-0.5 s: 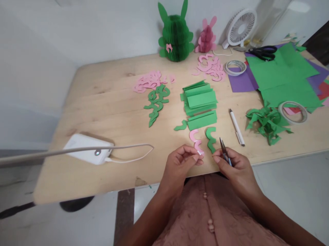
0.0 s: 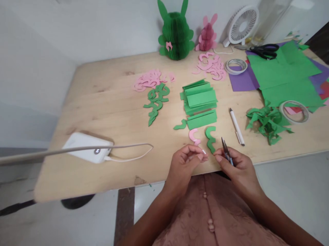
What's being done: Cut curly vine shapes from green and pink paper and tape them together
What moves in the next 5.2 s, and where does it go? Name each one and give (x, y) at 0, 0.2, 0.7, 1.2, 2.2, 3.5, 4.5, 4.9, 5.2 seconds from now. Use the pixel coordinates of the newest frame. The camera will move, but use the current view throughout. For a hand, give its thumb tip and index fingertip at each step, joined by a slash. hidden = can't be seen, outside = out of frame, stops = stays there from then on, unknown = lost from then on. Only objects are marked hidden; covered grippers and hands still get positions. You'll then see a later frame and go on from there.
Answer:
small thread snips: (227, 152) (225, 152) (221, 151) (219, 155) (228, 152) (223, 147) (219, 147) stops
pink curly paper vine: (196, 141) (196, 141) (194, 135) stops
small white tape backing strip: (204, 152) (206, 152) (208, 154) (208, 159) (218, 157) hidden hidden hidden hidden
left hand: (205, 155)/(204, 155) (208, 155)/(206, 154) (208, 157)/(208, 157) (205, 162)/(208, 162) (202, 165)/(209, 162) (198, 157)/(210, 148) (198, 157)/(209, 150) (198, 157)/(209, 150) (194, 155)/(207, 151)
right hand: (216, 155)/(215, 158) (213, 156)/(212, 157) (207, 156)/(209, 157) (209, 161)/(211, 164) (218, 161)/(222, 162) (218, 153)/(223, 157) (214, 153)/(222, 157) stops

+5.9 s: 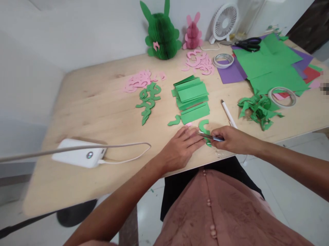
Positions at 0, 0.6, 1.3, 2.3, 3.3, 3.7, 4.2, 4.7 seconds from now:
small thread snips: (212, 137) (211, 137) (210, 137) (212, 136) (211, 135) (211, 135) (222, 139) (226, 139)
right hand: (210, 143)/(217, 146) (211, 143)/(216, 145) (211, 143)/(213, 146) (212, 141)/(217, 145) (212, 141)/(217, 144) (211, 140)/(216, 144) (217, 143)/(217, 147) (220, 143)/(213, 143)

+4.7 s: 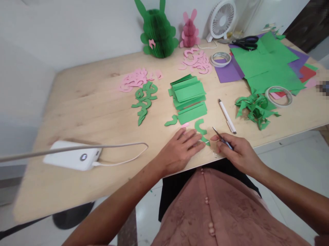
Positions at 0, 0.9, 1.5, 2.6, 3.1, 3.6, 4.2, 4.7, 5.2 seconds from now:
small thread snips: (223, 139) (227, 147) (221, 147) (225, 139) (218, 153) (215, 153) (218, 153) (227, 153) (230, 152)
pink curly paper vine: (185, 126) (185, 126) (185, 126) (185, 126) (187, 133) (192, 133) (199, 132) (200, 130) (196, 133)
left hand: (194, 151)/(204, 146) (194, 151)/(204, 146) (191, 150)/(203, 143) (183, 149)/(191, 142) (197, 149)/(202, 146) (198, 148)/(203, 147) (198, 141)/(202, 140) (199, 142)/(200, 131) (188, 143)/(194, 131)
right hand: (217, 144)/(211, 143) (221, 150)/(213, 136) (217, 151)/(208, 138) (218, 143)/(208, 138) (213, 158)/(204, 152) (215, 158)/(210, 147) (218, 156)/(213, 146) (227, 156)/(223, 146) (228, 156)/(224, 145)

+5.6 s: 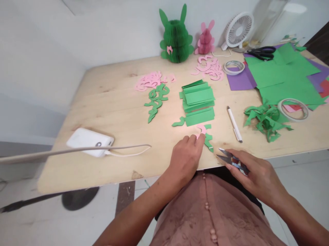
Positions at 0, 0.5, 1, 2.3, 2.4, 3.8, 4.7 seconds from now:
small thread snips: (232, 161) (230, 159) (218, 152) (223, 150) (222, 149) (215, 154) (213, 156)
pink curly paper vine: (200, 133) (192, 139) (190, 141) (189, 140) (189, 140) (189, 139) (190, 138)
left hand: (196, 146)/(203, 136) (188, 148)/(186, 134) (186, 149)/(184, 137) (179, 140)/(180, 145) (180, 141)/(180, 146) (196, 146)/(202, 146) (197, 150)/(201, 156)
right hand: (230, 164)/(227, 153) (228, 163)/(224, 152) (215, 157)/(209, 146) (219, 154)/(215, 144) (219, 154)/(214, 145) (216, 157)/(212, 148) (216, 159)/(212, 149)

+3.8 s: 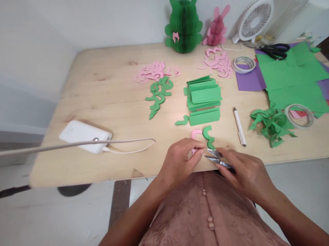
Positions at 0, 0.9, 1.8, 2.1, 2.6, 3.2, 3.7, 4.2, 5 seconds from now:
small thread snips: (219, 159) (218, 161) (218, 163) (218, 162) (218, 163) (217, 164) (233, 160) (228, 150) (225, 149)
left hand: (202, 150)/(208, 150) (202, 154)/(206, 160) (203, 152)/(205, 159) (204, 154)/(208, 158) (203, 155)/(205, 162) (202, 155)/(203, 161) (199, 151)/(203, 154) (206, 151)/(209, 155) (205, 152)/(209, 156)
right hand: (220, 162)/(216, 152) (221, 164)/(217, 154) (221, 166)/(216, 155) (222, 166)/(216, 155) (221, 167)/(216, 155) (220, 167)/(215, 157) (229, 164)/(225, 152) (216, 153)/(213, 155) (215, 154)/(216, 159)

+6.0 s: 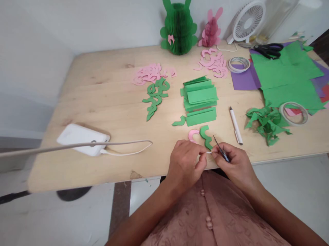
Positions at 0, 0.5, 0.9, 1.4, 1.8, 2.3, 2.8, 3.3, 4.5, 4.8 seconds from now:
small thread snips: (222, 150) (229, 147) (232, 145) (228, 146) (226, 145) (227, 143) (222, 140) (217, 137) (217, 135) (215, 134)
pink curly paper vine: (192, 137) (206, 143) (199, 145) (192, 147) (195, 151) (196, 150) (195, 152) (195, 150) (189, 143) (189, 143)
small white tape backing strip: (209, 152) (216, 149) (219, 147) (216, 147) (215, 145) (216, 144) hidden hidden hidden hidden
left hand: (203, 153)/(206, 157) (200, 153)/(203, 157) (208, 157)/(208, 160) (195, 158)/(198, 162) (191, 146)/(194, 149) (200, 136)/(202, 140) (200, 139)/(201, 143) (194, 140)/(196, 146) (214, 163)/(216, 166) (214, 163)/(215, 166)
right hand: (212, 153)/(214, 158) (219, 149)/(219, 153) (222, 148)/(223, 151) (220, 148)/(220, 151) (217, 147)/(217, 149) (219, 145)/(219, 147) (215, 143)/(215, 143) (211, 141)/(211, 140) (212, 139)/(210, 137) (213, 138)/(208, 135)

